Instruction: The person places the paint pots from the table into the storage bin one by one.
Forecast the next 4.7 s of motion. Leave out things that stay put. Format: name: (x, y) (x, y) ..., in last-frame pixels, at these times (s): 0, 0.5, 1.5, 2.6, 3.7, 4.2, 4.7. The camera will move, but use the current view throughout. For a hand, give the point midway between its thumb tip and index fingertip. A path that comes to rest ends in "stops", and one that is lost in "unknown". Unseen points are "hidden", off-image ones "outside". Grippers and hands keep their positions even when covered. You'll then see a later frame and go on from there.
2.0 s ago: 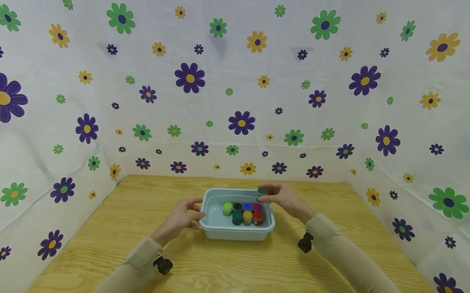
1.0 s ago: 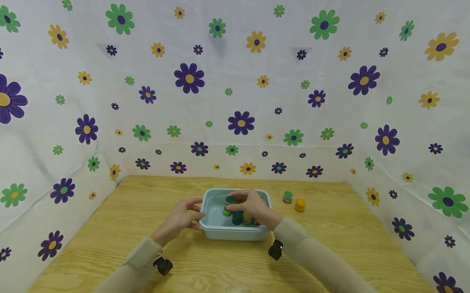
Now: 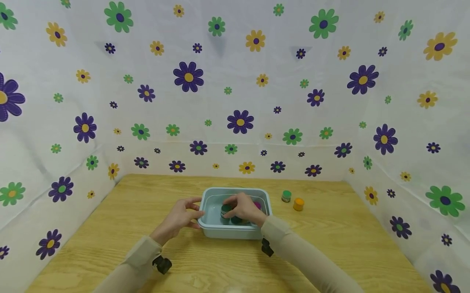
right hand: (224, 208) (226, 211) (226, 212) (244, 198) (289, 192) (295, 195) (295, 201)

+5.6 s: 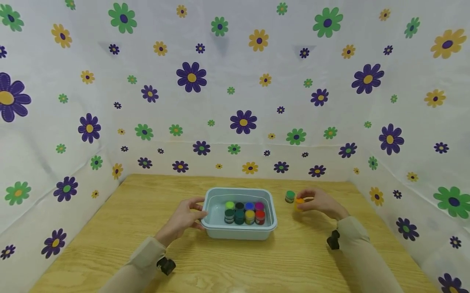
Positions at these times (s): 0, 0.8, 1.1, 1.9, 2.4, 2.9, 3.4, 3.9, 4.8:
orange paint pot: (299, 204) (283, 201) (275, 200) (243, 204) (228, 201) (218, 195) (218, 196) (219, 200) (219, 208)
right hand: (297, 202) (281, 198) (273, 197) (242, 199) (227, 197) (217, 191) (218, 193) (218, 197) (219, 203)

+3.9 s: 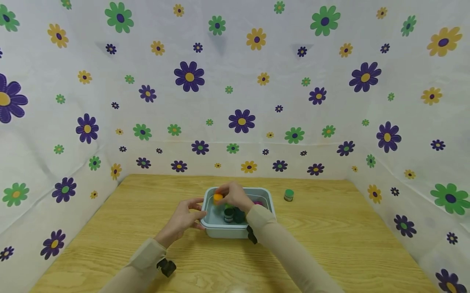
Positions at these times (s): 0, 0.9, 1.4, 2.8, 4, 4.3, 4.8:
right hand: (217, 197) (218, 202) (219, 201) (244, 195) (284, 185) (288, 188) (287, 190)

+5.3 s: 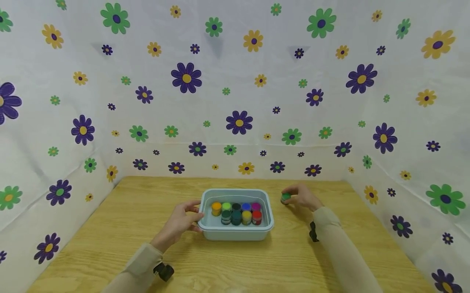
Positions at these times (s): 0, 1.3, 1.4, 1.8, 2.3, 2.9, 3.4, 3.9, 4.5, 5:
bright green paint pot: (286, 199) (277, 193) (277, 192) (265, 193) (254, 198) (236, 203) (222, 210) (213, 210) (214, 214) (216, 217)
right hand: (283, 195) (274, 191) (274, 190) (262, 191) (251, 196) (234, 200) (220, 207) (211, 207) (213, 212) (216, 213)

